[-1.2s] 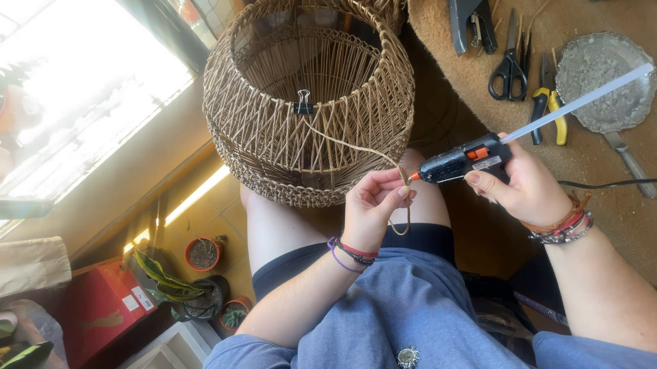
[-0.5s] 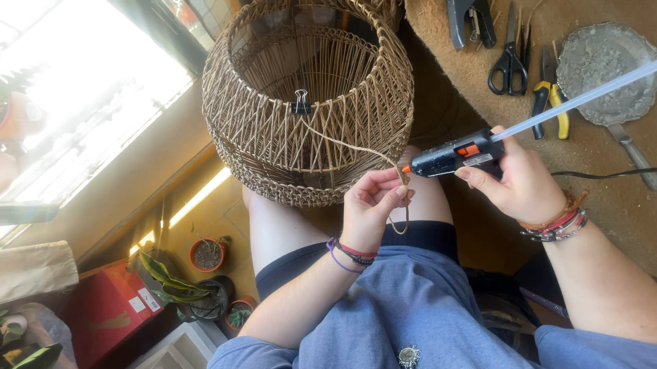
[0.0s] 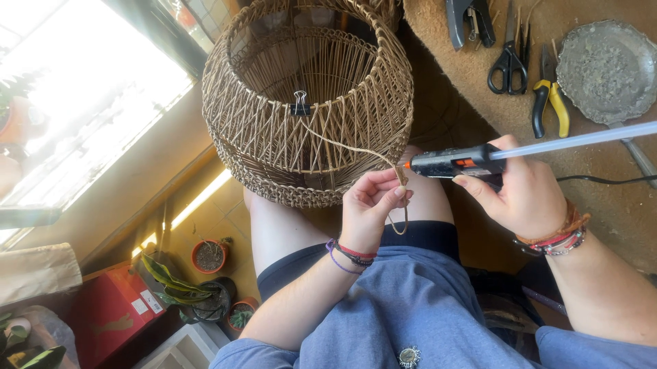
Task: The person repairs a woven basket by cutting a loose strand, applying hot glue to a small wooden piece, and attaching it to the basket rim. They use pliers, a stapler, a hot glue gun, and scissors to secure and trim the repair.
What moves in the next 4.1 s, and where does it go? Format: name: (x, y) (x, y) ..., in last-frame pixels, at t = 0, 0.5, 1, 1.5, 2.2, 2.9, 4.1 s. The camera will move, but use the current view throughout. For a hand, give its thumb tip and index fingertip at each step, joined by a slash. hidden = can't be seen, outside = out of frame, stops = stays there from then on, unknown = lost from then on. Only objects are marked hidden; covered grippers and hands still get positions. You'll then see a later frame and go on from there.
black hot glue gun: (459, 163) (455, 165) (455, 168) (460, 172) (459, 170) (459, 175) (594, 76)
left hand: (401, 190)/(397, 176) (401, 190)/(396, 176) (401, 190)/(394, 175) (400, 189)/(395, 173) (401, 190)/(397, 173) (401, 190)/(397, 173) (407, 178)/(400, 164)
right hand: (461, 180)/(488, 153) (456, 184)/(484, 155) (457, 187)/(483, 159) (462, 190)/(489, 164) (460, 188)/(487, 161) (460, 193)/(485, 166) (572, 116)/(600, 76)

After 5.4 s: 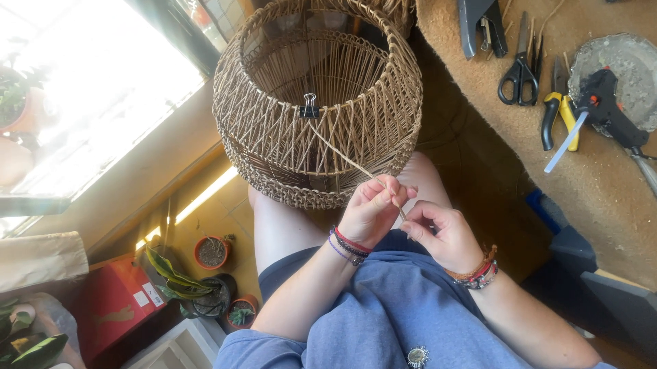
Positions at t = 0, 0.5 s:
left hand: (391, 192)/(394, 192) (379, 195)/(371, 139)

